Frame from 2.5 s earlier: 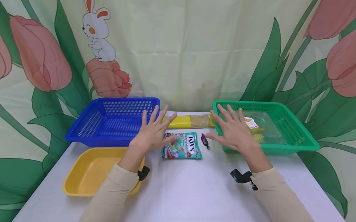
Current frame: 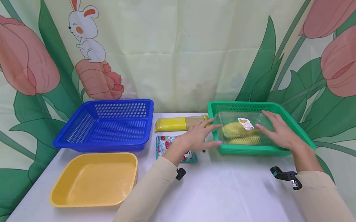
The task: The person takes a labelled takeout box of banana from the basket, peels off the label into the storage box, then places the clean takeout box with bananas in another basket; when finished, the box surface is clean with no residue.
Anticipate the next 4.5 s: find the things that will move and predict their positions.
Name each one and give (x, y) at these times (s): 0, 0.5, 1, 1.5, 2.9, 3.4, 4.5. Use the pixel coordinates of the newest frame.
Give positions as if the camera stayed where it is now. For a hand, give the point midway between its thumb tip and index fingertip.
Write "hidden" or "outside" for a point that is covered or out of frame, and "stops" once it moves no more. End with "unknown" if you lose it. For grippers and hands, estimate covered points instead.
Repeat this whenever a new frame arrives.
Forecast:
clear plastic takeout box of bananas: (241, 128) (241, 128) (242, 129) (245, 127) (244, 114) (215, 121) (182, 155)
white banana label sticker: (246, 124) (246, 124) (246, 124) (245, 121) (245, 107) (214, 114) (182, 148)
left hand: (224, 134) (221, 134) (221, 137) (222, 136) (204, 123) (188, 124) (157, 159)
right hand: (263, 118) (266, 120) (267, 121) (274, 117) (283, 105) (247, 111) (213, 152)

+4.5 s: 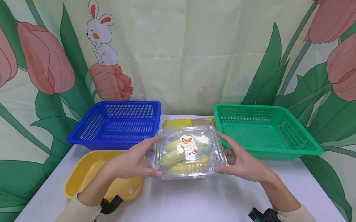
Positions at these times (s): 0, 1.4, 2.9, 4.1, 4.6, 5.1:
clear plastic takeout box of bananas: (188, 152) (185, 175) stops
white banana label sticker: (189, 145) (187, 167) (189, 168) hidden hidden hidden
left hand: (164, 155) (163, 177) (193, 175) (189, 175) (189, 174) (183, 160)
right hand: (219, 150) (210, 170) (201, 174) stops

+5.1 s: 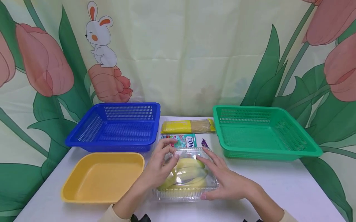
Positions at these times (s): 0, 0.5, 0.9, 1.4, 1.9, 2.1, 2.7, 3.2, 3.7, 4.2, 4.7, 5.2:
white banana label sticker: hidden hidden hidden (159, 147) (136, 150) (130, 151) (118, 155) (107, 159) (106, 162) (107, 171) (107, 173) (107, 174)
left hand: (182, 162) (181, 162) (175, 159) (156, 155) (134, 157) (128, 159) (115, 161) (104, 167) (103, 170) (106, 177) (109, 180) (109, 181)

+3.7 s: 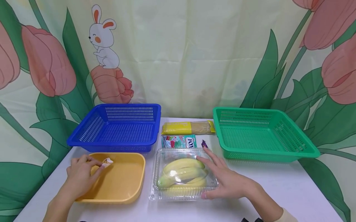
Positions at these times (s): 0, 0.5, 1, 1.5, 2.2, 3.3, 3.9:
white banana label sticker: (107, 162) (108, 170) (108, 173) (108, 173) (108, 174) (108, 176) (106, 173)
left hand: (104, 170) (107, 177) (109, 180) (109, 181) (108, 180) (116, 176) (125, 164)

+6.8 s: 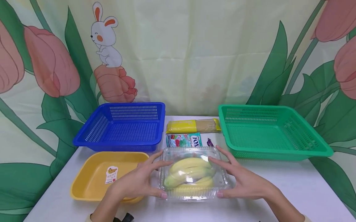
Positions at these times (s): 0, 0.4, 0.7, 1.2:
clear plastic takeout box of bananas: (192, 174) (192, 172) (189, 165) (179, 150)
left hand: (171, 179) (170, 177) (166, 173) (158, 162)
right hand: (215, 175) (216, 173) (215, 167) (204, 154)

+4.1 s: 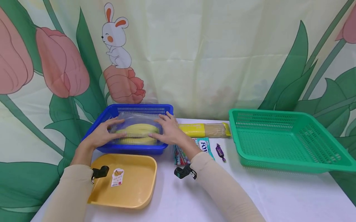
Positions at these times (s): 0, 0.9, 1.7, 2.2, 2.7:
left hand: (125, 127) (126, 129) (127, 131) (128, 128) (138, 125)
right hand: (152, 128) (155, 130) (155, 130) (158, 128) (173, 129)

